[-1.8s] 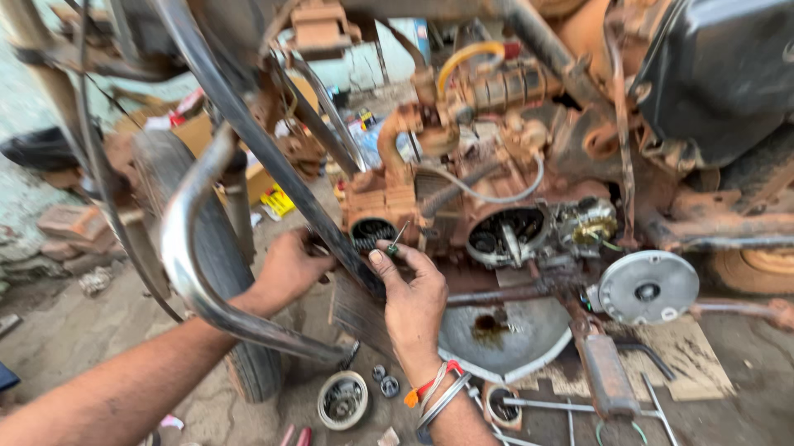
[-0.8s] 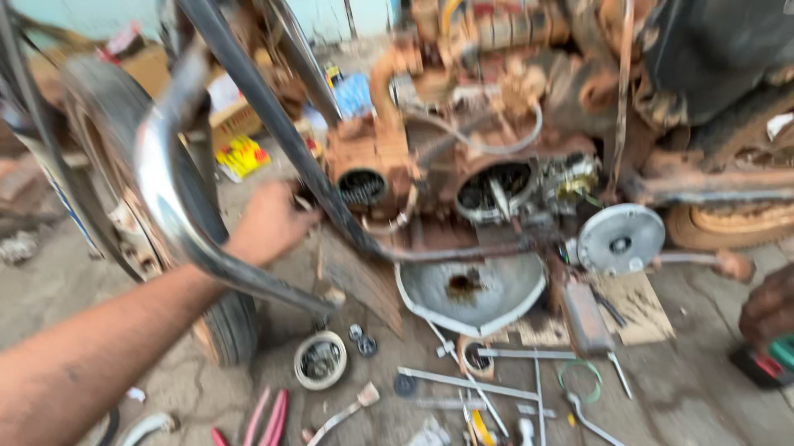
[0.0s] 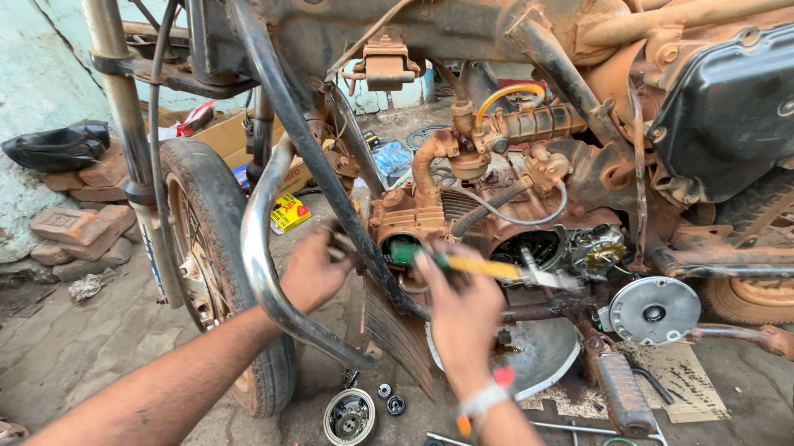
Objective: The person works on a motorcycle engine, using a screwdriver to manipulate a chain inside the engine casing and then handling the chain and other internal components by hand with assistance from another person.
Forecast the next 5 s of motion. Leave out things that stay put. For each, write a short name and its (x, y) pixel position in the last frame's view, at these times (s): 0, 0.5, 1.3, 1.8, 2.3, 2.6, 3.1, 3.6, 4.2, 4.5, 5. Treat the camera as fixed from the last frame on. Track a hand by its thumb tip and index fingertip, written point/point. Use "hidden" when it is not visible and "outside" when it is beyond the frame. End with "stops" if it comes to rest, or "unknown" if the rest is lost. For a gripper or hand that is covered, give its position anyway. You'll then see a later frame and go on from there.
long screwdriver with green handle and yellow shaft: (471, 265) (383, 202) (309, 249) (356, 247) (355, 245) (360, 239) (363, 238) (382, 248) (372, 241) (364, 235) (359, 246)
left hand: (359, 257)/(354, 233) (341, 251)/(340, 227) (260, 277)/(253, 257) (295, 247)/(295, 247) (299, 244)/(300, 246) (315, 237)/(298, 242) (319, 229)/(316, 234) (347, 249)/(357, 244) (330, 232)/(310, 241) (322, 225)/(303, 227) (315, 239)/(295, 247)
right hand: (421, 265)/(431, 249) (360, 209)/(363, 226) (423, 298)/(420, 291) (405, 291)/(407, 270) (399, 292)/(402, 271) (398, 289)/(407, 267) (398, 297)/(409, 260) (405, 295)/(410, 261) stops

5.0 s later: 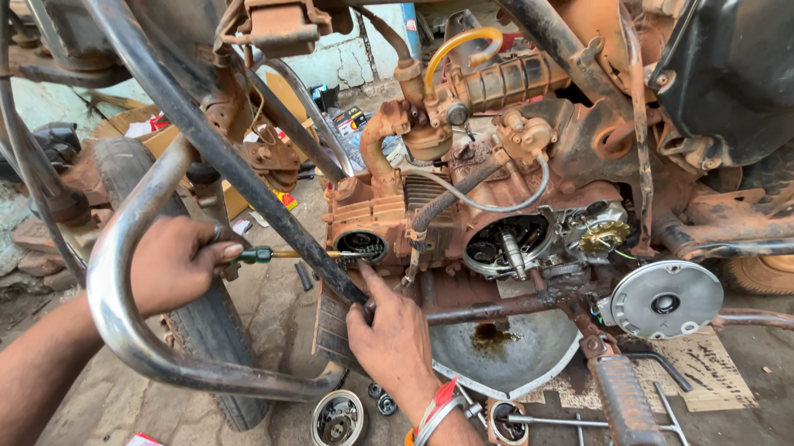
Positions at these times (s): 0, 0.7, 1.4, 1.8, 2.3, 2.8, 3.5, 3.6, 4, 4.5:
long screwdriver with green handle and yellow shaft: (292, 254) (299, 265) (298, 275) (315, 275) (310, 256) (311, 253) (301, 276) (301, 275) (316, 264) (322, 266)
left hand: (241, 249)/(220, 260) (246, 269)/(250, 268) (269, 292)/(257, 296) (280, 299)/(274, 297) (268, 276)/(263, 268) (277, 271)/(263, 265) (295, 289)/(283, 296) (293, 290)/(282, 297) (293, 279)/(287, 275) (306, 282)/(294, 277)

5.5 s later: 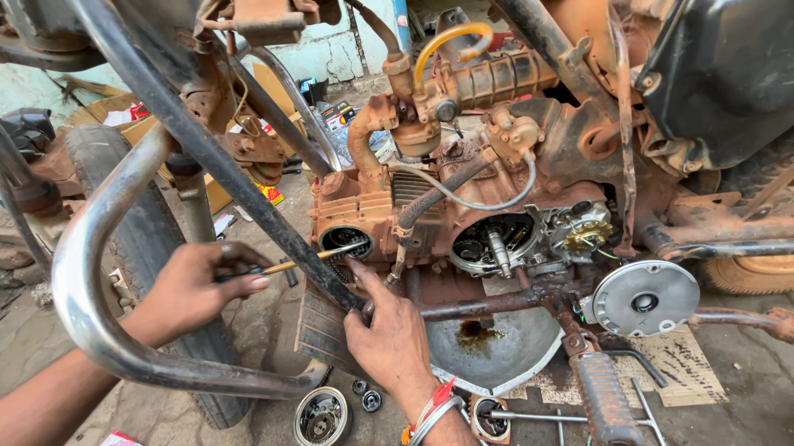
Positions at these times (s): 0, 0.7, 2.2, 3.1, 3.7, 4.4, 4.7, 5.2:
long screwdriver with green handle and yellow shaft: (283, 266) (166, 354) hidden hidden hidden hidden hidden hidden
left hand: (266, 285)/(267, 271) (166, 345)/(155, 354) (446, 313)/(432, 250) (437, 310)/(417, 255) (435, 306)/(418, 270) outside (264, 331)/(259, 332) (308, 271)/(308, 255)
right hand: (358, 313)/(353, 257) (341, 321)/(342, 266) (450, 265)/(463, 244) (459, 260)/(463, 236) (457, 254)/(452, 239) (449, 256)/(444, 234) (451, 256)/(473, 234) (337, 303)/(336, 273)

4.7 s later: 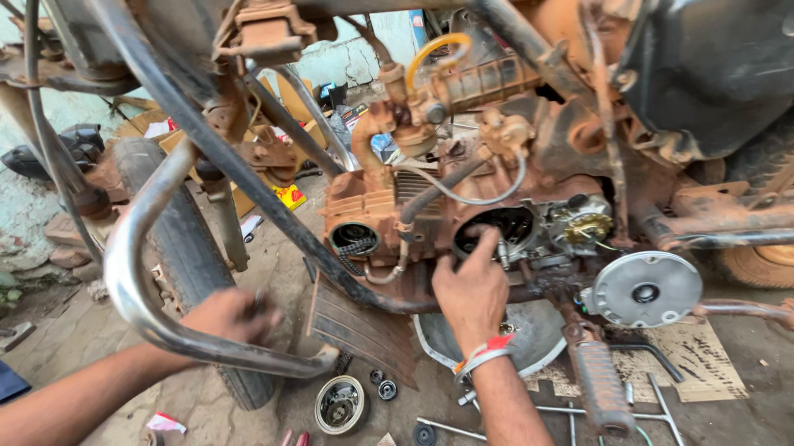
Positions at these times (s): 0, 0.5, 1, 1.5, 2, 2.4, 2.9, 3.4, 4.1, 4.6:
metal timing chain: (354, 247) (354, 248) (351, 247) (322, 240) (139, 180) (149, 294) (208, 365) (209, 350) hidden hidden
left hand: (279, 319)/(276, 320) (318, 266)/(319, 251) (340, 265)/(328, 258) (283, 247)/(287, 227) (130, 172)/(136, 169) (138, 245)/(143, 250) (195, 312)/(213, 318) (168, 277)/(193, 292) (135, 281)/(133, 330) outside
right hand: (448, 251)/(468, 231) (342, 294)/(343, 267) (352, 277)/(352, 257) (357, 289)/(353, 263) (361, 303)/(360, 285) (360, 389)/(358, 382) (279, 392)/(276, 386) (243, 424)/(231, 427) (259, 407)/(246, 426) (334, 384)/(324, 396)

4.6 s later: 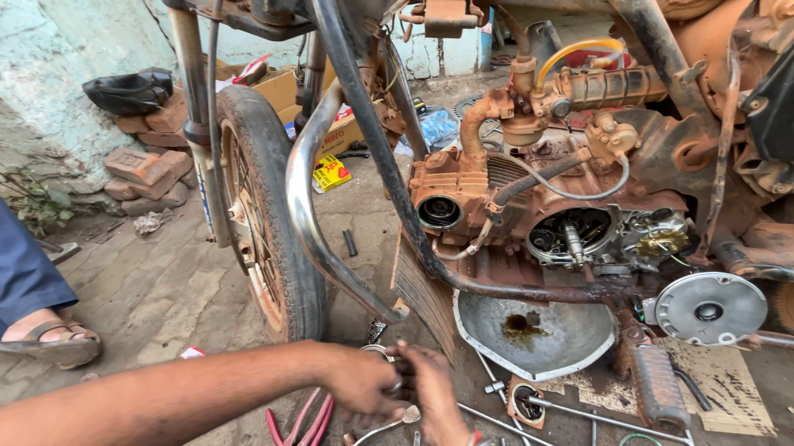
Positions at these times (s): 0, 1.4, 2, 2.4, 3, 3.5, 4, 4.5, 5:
left hand: (397, 414)/(379, 413) (382, 410)/(363, 410) (383, 410)/(364, 410) (381, 407)/(363, 406) (380, 405)/(359, 404) (367, 400)/(345, 400) (356, 391)/(335, 390) (358, 385)/(344, 379) (338, 336)/(332, 348)
right hand: (402, 344)/(388, 354) (437, 348)/(420, 355) (438, 348)/(422, 354) (436, 349)/(421, 355) (444, 350)/(427, 353) (446, 350)/(429, 353) (445, 349)/(428, 355) (451, 348)/(435, 355) (452, 349)/(437, 357)

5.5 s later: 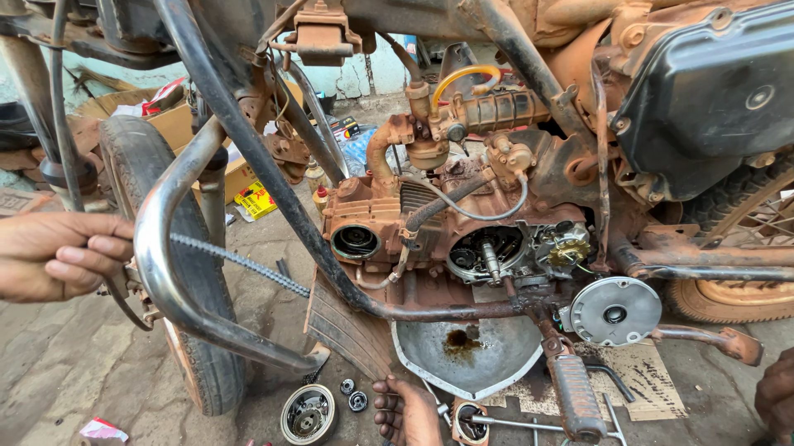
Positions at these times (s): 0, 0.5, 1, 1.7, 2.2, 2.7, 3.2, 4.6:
left hand: (127, 228)/(125, 241) (128, 195)/(131, 207) (146, 205)/(174, 222) (205, 223)/(231, 237) (211, 235)/(235, 246) (210, 261)/(241, 268) (208, 264)/(240, 274) (257, 247)/(273, 258)
right hand: (392, 376)/(379, 389) (393, 373)/(381, 386) (391, 372)/(377, 384) (392, 370)/(377, 381) (392, 373)/(377, 383) (388, 377)/(374, 387) (717, 427)/(711, 425) (462, 289)/(456, 268)

